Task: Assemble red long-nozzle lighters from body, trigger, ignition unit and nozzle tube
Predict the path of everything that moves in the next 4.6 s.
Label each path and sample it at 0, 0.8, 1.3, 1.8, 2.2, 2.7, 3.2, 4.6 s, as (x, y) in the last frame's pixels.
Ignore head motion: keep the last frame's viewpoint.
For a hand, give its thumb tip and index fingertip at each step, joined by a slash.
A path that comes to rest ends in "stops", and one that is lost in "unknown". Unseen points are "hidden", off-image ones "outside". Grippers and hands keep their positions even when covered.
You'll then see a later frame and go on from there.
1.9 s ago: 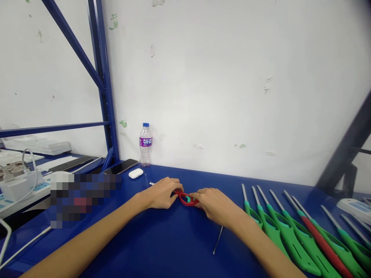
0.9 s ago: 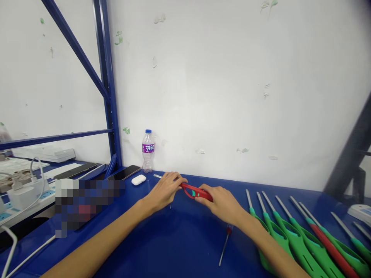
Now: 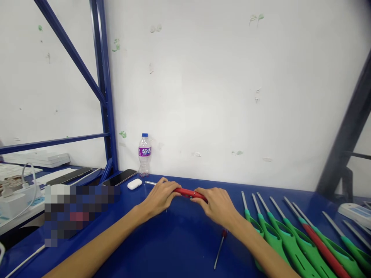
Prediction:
red long-nozzle lighter: (182, 192) (182, 191) (193, 186) (190, 196) (191, 194) (194, 184) (199, 180) (208, 184)
left hand: (179, 192)/(182, 191) (179, 191)/(183, 188) (162, 195)/(152, 198) (148, 215)/(147, 214) (151, 212)/(150, 213) (154, 211)/(151, 212) (151, 209)/(156, 211) (186, 195)/(191, 194)
right hand: (193, 197)/(195, 197) (194, 198)/(190, 192) (201, 188)/(200, 192) (198, 199)/(200, 205) (197, 197)/(198, 208) (196, 191)/(196, 193) (197, 190)/(199, 185) (196, 186)/(199, 185)

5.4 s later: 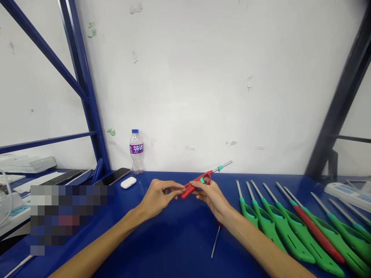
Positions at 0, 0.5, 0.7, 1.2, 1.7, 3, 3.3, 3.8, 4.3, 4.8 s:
left hand: (182, 190)/(187, 190) (180, 192)/(187, 185) (180, 191)/(186, 185) (183, 187)/(184, 182) (184, 188)/(180, 172) (182, 189)/(187, 202) (184, 190)/(188, 204) stops

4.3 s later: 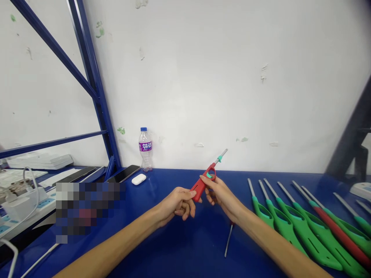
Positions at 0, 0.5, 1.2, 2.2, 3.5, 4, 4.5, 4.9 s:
red long-nozzle lighter: (207, 176) (206, 174) (206, 172) (205, 173) (208, 167) (207, 165) (206, 167) (198, 173)
left hand: (198, 190)/(201, 203) (199, 190)/(200, 202) (201, 193)/(199, 203) (202, 196)/(200, 204) (193, 183)/(197, 195) (200, 191)/(197, 197) (196, 188)/(194, 198) (196, 189)/(199, 194)

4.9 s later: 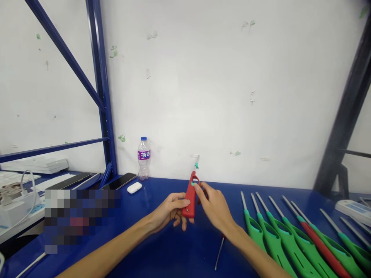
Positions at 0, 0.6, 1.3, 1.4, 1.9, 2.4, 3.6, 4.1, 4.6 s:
red long-nozzle lighter: (193, 184) (165, 180) (171, 180) (171, 181) (171, 182) (174, 185) (171, 187) (173, 188) (174, 191)
left hand: (191, 199)/(193, 204) (183, 187)/(183, 192) (173, 177)/(173, 180) (170, 176)/(172, 180) (171, 177)/(170, 182) (174, 180)/(172, 186) (170, 182)/(168, 186) (169, 180)/(170, 183) (172, 184)/(171, 187)
right hand: (196, 186)/(195, 192) (191, 195)/(190, 189) (193, 193)/(192, 183) (193, 193)/(192, 183) (194, 194)/(197, 192) (192, 200)/(197, 196) (195, 197)/(198, 205) (23, 165)/(45, 175) (164, 183)/(169, 189)

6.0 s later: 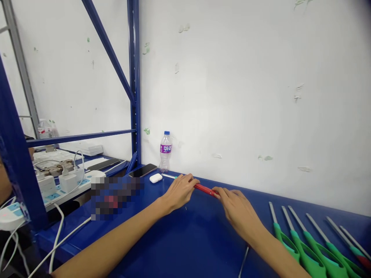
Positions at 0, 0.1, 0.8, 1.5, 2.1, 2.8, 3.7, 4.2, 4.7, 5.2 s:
red long-nozzle lighter: (195, 185) (189, 177) (185, 181) (189, 189) (192, 191) (200, 195) (196, 193) (196, 193) stops
left hand: (194, 186)/(199, 181) (187, 179)/(192, 178) (185, 183)/(190, 178) (188, 192)/(193, 191) (195, 196)/(196, 195) (198, 199)/(200, 192) (199, 197)/(201, 192) (199, 196)/(201, 192) (200, 197)/(202, 195) (200, 199)/(202, 196)
right hand: (224, 197)/(213, 190) (216, 195)/(211, 188) (205, 216)/(194, 208) (213, 217)/(197, 208) (212, 208)/(214, 213) (227, 202)/(228, 207) (230, 197)/(230, 200) (228, 193)/(229, 196) (224, 189)/(222, 195) (228, 188)/(233, 200)

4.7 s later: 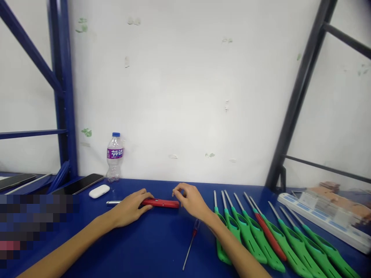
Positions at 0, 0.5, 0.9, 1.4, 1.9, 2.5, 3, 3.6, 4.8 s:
red long-nozzle lighter: (148, 202) (148, 203) (150, 204) (151, 205) (155, 205) (156, 204) (155, 207) (150, 208) (145, 216)
red-handled screwdriver: (192, 241) (192, 241) (192, 241) (192, 241) (192, 241) (192, 241) (192, 241) (192, 241) (179, 192)
left hand: (153, 204)/(156, 201) (153, 206)/(156, 202) (155, 205)/(158, 203) (156, 204)/(158, 203) (157, 205)/(159, 202) (157, 207)/(159, 202) (157, 211)/(166, 198) (157, 212)/(165, 199) (164, 219)/(174, 212)
right hand: (176, 190)/(175, 196) (180, 189)/(184, 199) (174, 196)/(184, 208) (176, 196)/(183, 208) (175, 197)/(184, 210) (171, 203)/(186, 213) (171, 202)/(185, 211) (175, 194)/(182, 204) (178, 184)/(179, 179)

